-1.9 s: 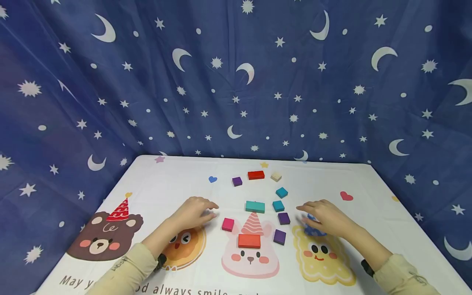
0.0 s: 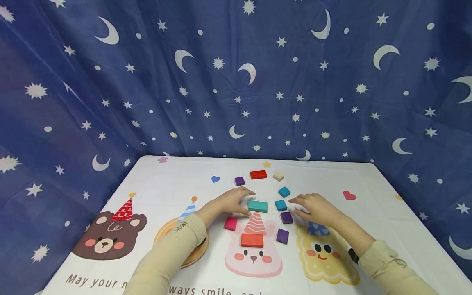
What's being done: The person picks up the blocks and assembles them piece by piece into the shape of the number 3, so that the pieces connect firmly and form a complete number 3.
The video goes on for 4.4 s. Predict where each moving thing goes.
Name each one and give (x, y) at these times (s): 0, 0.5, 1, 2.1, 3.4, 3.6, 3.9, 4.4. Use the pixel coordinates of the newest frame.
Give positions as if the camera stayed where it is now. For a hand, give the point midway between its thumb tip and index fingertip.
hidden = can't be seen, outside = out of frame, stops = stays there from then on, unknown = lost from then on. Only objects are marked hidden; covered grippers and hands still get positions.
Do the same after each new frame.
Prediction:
right hand: (291, 207) (289, 206) (286, 206) (281, 205) stops

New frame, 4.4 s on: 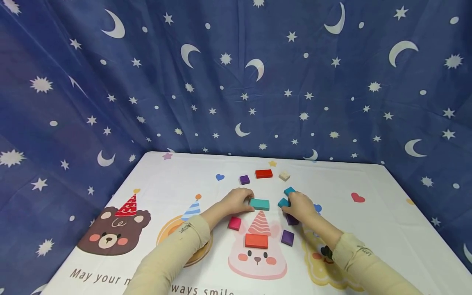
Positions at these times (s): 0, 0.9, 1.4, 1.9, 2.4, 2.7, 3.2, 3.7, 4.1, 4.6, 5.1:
long teal block: (260, 204) (252, 201) stops
small blue block: (283, 203) (271, 203) (266, 202) stops
left hand: (253, 206) (246, 201) (243, 200) (243, 203) stops
right hand: (285, 208) (272, 205) (267, 204) stops

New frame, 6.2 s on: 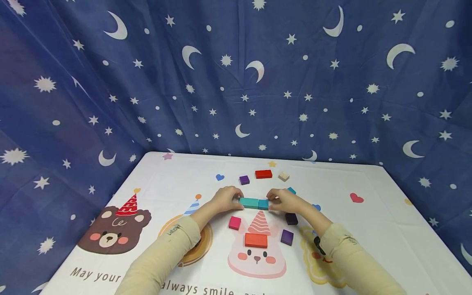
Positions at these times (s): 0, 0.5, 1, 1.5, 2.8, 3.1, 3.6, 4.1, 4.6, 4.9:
small blue block: (291, 190) (291, 190) (291, 190) hidden (289, 191) (289, 192) (287, 192) (289, 192) (280, 193) (276, 194)
right hand: (267, 203) (270, 204) (276, 202) (285, 197) (289, 192) (288, 192) (289, 195) (290, 194) (281, 194) (277, 195)

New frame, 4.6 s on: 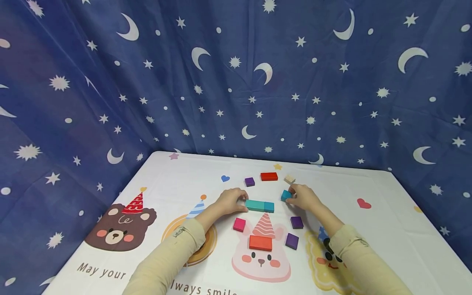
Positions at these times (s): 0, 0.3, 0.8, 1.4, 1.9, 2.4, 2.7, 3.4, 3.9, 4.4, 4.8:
small blue block: (286, 196) (282, 196) (275, 197) stops
right hand: (287, 197) (282, 198) (277, 198) stops

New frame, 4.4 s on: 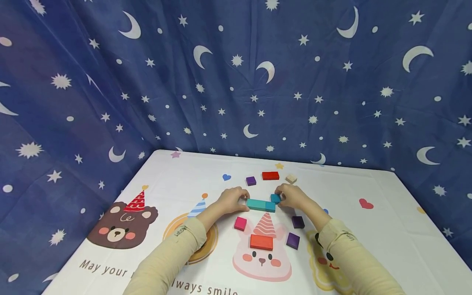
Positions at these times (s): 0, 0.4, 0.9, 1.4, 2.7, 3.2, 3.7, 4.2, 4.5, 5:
right hand: (276, 201) (276, 200) (278, 195) (281, 199) (294, 209) (300, 214) (305, 220) (299, 222) stops

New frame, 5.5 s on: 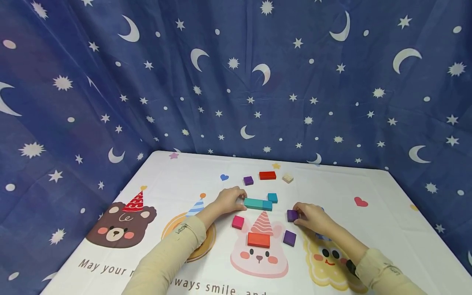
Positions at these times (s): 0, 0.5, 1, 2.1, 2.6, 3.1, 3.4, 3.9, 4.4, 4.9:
small purple block: (292, 216) (291, 215) (287, 212) (277, 214) (275, 215) stops
right hand: (293, 217) (292, 216) (289, 213) (278, 216) (276, 217) stops

